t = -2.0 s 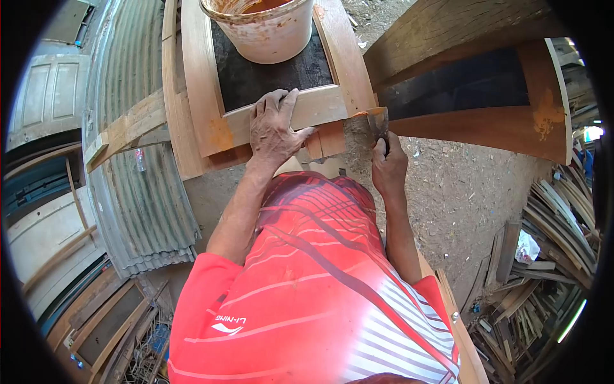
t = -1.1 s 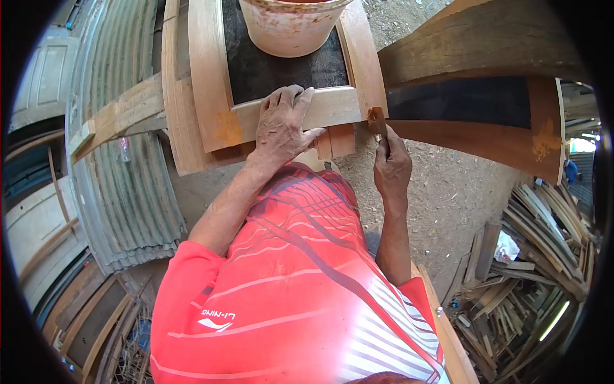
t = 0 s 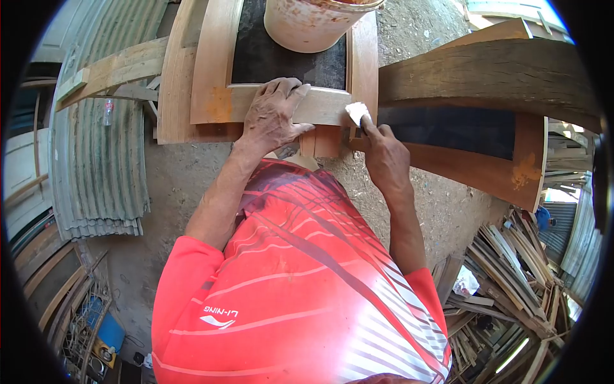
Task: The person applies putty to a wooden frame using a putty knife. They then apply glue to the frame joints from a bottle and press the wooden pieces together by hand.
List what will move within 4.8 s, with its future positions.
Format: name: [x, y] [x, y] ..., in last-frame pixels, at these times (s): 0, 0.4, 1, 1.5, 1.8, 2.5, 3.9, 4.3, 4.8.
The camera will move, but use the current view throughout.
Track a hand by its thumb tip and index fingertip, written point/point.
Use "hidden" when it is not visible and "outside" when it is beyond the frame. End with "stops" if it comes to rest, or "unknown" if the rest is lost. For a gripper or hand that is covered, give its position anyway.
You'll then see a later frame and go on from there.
putty knife with dark handle: [363, 120] [358, 123] [357, 115] [355, 124] [352, 134] [353, 143] [362, 143] [357, 139] [314, 140]
left hand: [308, 124]/[310, 86] [305, 126]/[307, 86] [306, 126]/[306, 86] [306, 124]/[307, 86] [307, 124]/[307, 86] [308, 123]/[309, 86] [305, 123]/[302, 86] [313, 130]/[307, 92] [180, 92]/[172, 83]
right hand: [368, 139]/[366, 119] [360, 143]/[360, 122] [362, 135]/[360, 123] [363, 143]/[360, 127] [355, 152]/[354, 134] [359, 161]/[356, 139] [369, 160]/[364, 140] [361, 153]/[358, 128] [314, 155]/[317, 129]

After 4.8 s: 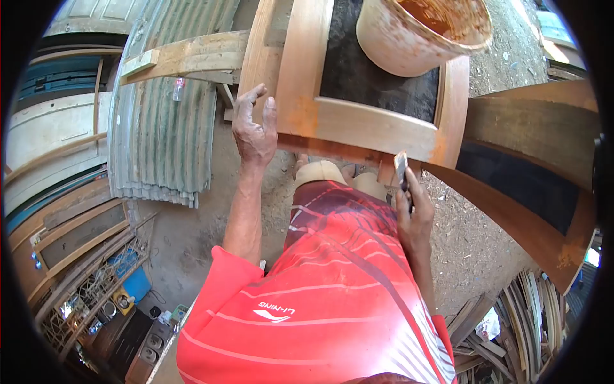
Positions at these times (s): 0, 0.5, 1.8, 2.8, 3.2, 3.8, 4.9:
putty knife with dark handle: [404, 179] [383, 173] [365, 179] [424, 230] [416, 232] [407, 236] [462, 312]
white bucket of orange putty: [418, 31] [418, 31] [418, 31] [435, 18] [418, 20] [377, 34] [464, 286]
left hand: [270, 100]/[261, 87] [291, 91]/[288, 75] [293, 94]/[290, 76] [427, 5]/outside [381, 9]/[384, 0] [336, 64]/[348, 39] [475, 295]/[482, 278]
right hand: [400, 194]/[409, 169] [368, 183]/[392, 164] [367, 187]/[360, 184] [417, 237]/[416, 233] [408, 239]/[408, 234] [399, 243]/[399, 235] [456, 315]/[455, 311]

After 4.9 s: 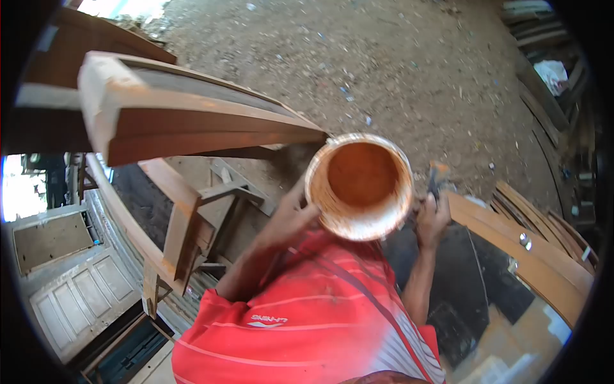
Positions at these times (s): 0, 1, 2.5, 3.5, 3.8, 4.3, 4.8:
putty knife with dark handle: [436, 182] outside [153, 1] [138, 30] [119, 49] [83, 79] [88, 83]
white bucket of orange putty: [360, 187] [350, 19] [151, 29] [65, 111] [67, 131] [71, 130] [73, 129]
left hand: [321, 205]/[322, 174] [339, 18]/[322, 14] [142, 25]/[135, 34] [65, 103]/[62, 111] [66, 127]/[65, 133] [64, 129]/[67, 133] [77, 147]/[78, 156]
right hand: [430, 197]/[425, 195] outside outside/[158, 6] [143, 29]/[145, 30] [124, 46]/[128, 46] [87, 73]/[88, 76] [91, 79]/[94, 80]

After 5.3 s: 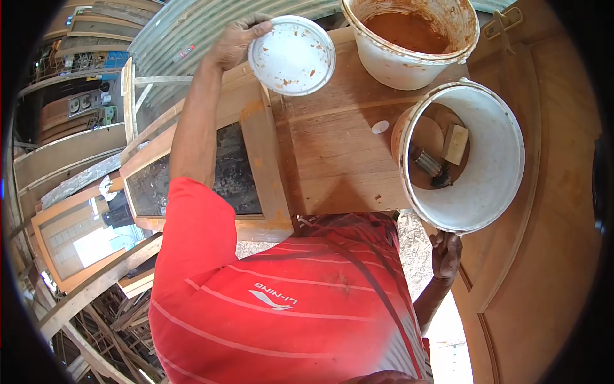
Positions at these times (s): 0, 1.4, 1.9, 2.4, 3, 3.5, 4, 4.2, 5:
putty knife with dark handle: hidden [437, 226] [377, 228] [338, 154] [332, 158] [337, 157] stops
wooden frame with dark glass pane: [197, 173] [197, 173] [197, 173] [197, 173] [204, 174] [191, 172] [183, 177] [176, 180] [124, 157]
round white bucket lid: [292, 56] [411, 15] [421, 16] [409, 1] stops
left hand: [268, 24]/[276, 21] outside outside [189, 224]/[170, 211] [212, 226]/[195, 218] [206, 232]/[187, 224] [190, 229]/[181, 221] [187, 232]/[179, 224] [93, 202]/[77, 194]
right hand: [456, 233]/[447, 229] [448, 227]/[438, 227] [383, 240]/[385, 231] [330, 177]/[341, 166] [316, 187]/[327, 168] [270, 248]/[249, 236] [254, 230]/[230, 220] [251, 242]/[226, 231] [98, 206]/[84, 175]

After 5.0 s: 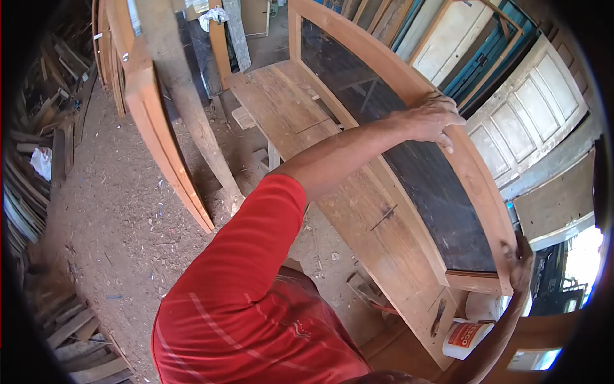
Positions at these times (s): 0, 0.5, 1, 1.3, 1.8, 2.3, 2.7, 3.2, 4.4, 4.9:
wooden frame with dark glass pane: [398, 134] [446, 190] [453, 196] [427, 174] [385, 176] [374, 194] [391, 224] [408, 238] [387, 240] [385, 240]
left hand: [449, 147]/[462, 122] [472, 133]/[468, 117] [476, 135]/[471, 119] [466, 127]/[464, 112] [452, 144]/[447, 130] [441, 181]/[435, 176] [433, 192]/[436, 184] [438, 185]/[439, 176] [333, 313]/[323, 321] [336, 310]/[332, 304]
right hand: [507, 248]/[516, 235] [564, 295]/[568, 267] [485, 281]/[474, 279] [486, 287]/[485, 280] [454, 332]/[448, 339] [416, 339]/[402, 342] [404, 337]/[387, 333] [411, 333]/[388, 321] [429, 332]/[433, 335] [434, 322]/[443, 318]

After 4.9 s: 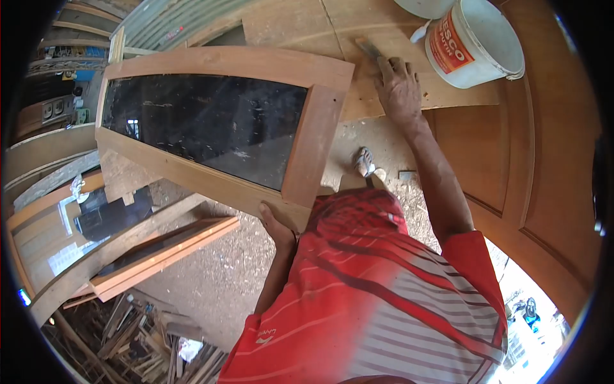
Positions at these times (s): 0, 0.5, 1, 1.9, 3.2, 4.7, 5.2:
putty knife with dark handle: [376, 56] [380, 64] [381, 67] [381, 67] [381, 67] hidden hidden
wooden frame with dark glass pane: [201, 125] [202, 119] [202, 118] [220, 113] [220, 122] [158, 148] [158, 149]
left hand: [257, 209]/[264, 198] [258, 206]/[263, 196] [261, 204]/[239, 207] [339, 120]/[328, 108] [340, 120]/[325, 109] [172, 172]/[162, 170] [173, 173]/[162, 171]
right hand: [378, 80]/[380, 63] [385, 83]/[388, 64] [480, 35]/[483, 20] [458, 40]/[456, 41] [466, 34]/[460, 31] [163, 164]/[163, 158] [163, 162]/[162, 159]

